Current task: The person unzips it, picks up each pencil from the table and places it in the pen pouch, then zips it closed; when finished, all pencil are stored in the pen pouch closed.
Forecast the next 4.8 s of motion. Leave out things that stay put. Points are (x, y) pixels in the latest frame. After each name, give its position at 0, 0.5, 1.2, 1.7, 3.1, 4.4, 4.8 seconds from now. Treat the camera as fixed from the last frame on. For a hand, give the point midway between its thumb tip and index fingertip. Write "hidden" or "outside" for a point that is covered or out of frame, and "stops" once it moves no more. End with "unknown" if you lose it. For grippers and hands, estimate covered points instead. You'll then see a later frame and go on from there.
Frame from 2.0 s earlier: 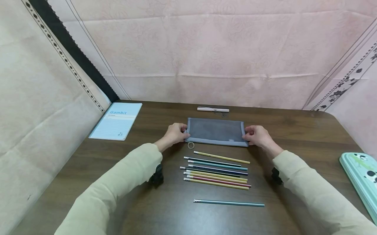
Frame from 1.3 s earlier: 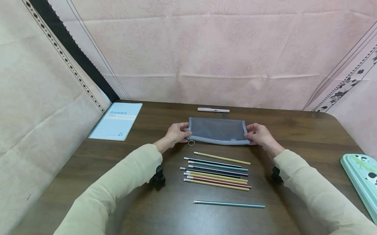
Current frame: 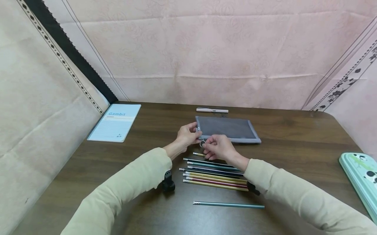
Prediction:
gray mesh zipper pen pouch: (226, 129) (226, 131) (221, 130) (220, 129) (213, 128) (214, 131) (216, 132)
left hand: (198, 127) (198, 129) (193, 129) (191, 129) (184, 128) stops
right hand: (203, 147) (207, 142) (221, 139) (226, 140) (251, 141) (244, 134) (244, 133)

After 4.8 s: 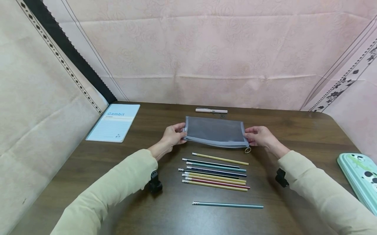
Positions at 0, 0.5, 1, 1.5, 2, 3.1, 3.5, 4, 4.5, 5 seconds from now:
gray mesh zipper pen pouch: (216, 132) (218, 132) (220, 128) (219, 130) (225, 131) (247, 140) (251, 143) (251, 142) (245, 143) (242, 143)
yellow pencil: (220, 159) (220, 159) (220, 159) (220, 159) (220, 159) (220, 159) (219, 157) (214, 138) (232, 138) hidden
left hand: (185, 129) (183, 128) (204, 139) (209, 137) (218, 136) (208, 151) (204, 154) (204, 146) (232, 141) (237, 144)
right hand: (243, 134) (244, 135) (245, 136) (246, 136) (226, 137) (247, 136) (248, 136) (248, 134) (239, 135) (236, 134)

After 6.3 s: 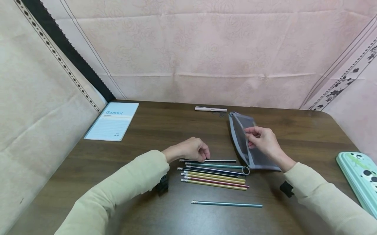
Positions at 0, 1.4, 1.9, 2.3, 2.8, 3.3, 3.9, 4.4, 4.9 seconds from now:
black pencil: (208, 161) (237, 143) hidden hidden hidden hidden hidden hidden hidden
teal pencil: (215, 165) (215, 165) (215, 165) (215, 165) (213, 164) (206, 154) (231, 145) (237, 143) hidden
left hand: (205, 161) (236, 138) (232, 147) (216, 163) (210, 164) (203, 155) (230, 140) (234, 138) (219, 157)

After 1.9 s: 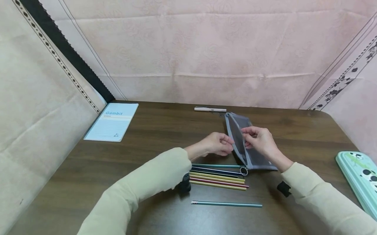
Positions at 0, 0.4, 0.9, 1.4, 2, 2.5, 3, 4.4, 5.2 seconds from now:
teal pencil: (215, 165) (215, 165) (212, 164) (205, 154) (231, 145) (236, 143) hidden hidden hidden
dark blue pencil: (216, 170) (216, 170) (216, 170) (216, 170) (216, 170) (216, 170) (216, 170) (209, 145) (234, 143)
left hand: (232, 147) (216, 163) (210, 164) (203, 155) (230, 140) (233, 138) (219, 157) (204, 150) (233, 140)

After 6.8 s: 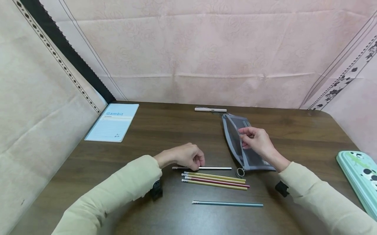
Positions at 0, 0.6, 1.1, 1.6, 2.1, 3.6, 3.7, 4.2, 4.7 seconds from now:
black pencil: (202, 168) (222, 143) (233, 144) hidden hidden hidden hidden hidden hidden
yellow pencil: (215, 176) (215, 176) (215, 176) (215, 176) (215, 176) (216, 145) (221, 144) (230, 141) hidden
left hand: (198, 168) (222, 143) (233, 139) (225, 149) (209, 172) (215, 146) (220, 144) (230, 138) (228, 146)

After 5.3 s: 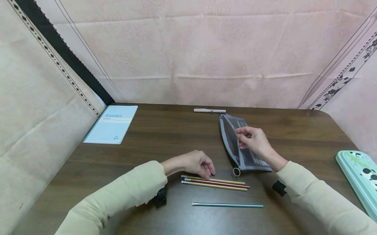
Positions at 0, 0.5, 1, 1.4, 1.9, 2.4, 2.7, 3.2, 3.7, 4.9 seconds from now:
yellow pencil: (213, 180) (212, 178) (201, 172) (209, 152) (227, 142) (232, 138) hidden hidden hidden hidden
red pencil: (217, 183) (217, 183) (217, 183) (217, 183) (217, 183) (217, 183) (217, 183) (217, 183) (217, 183) (208, 148)
left hand: (209, 178) (208, 178) (198, 172) (210, 151) (226, 138) (228, 136) (225, 145) (211, 180) (209, 181) (206, 150)

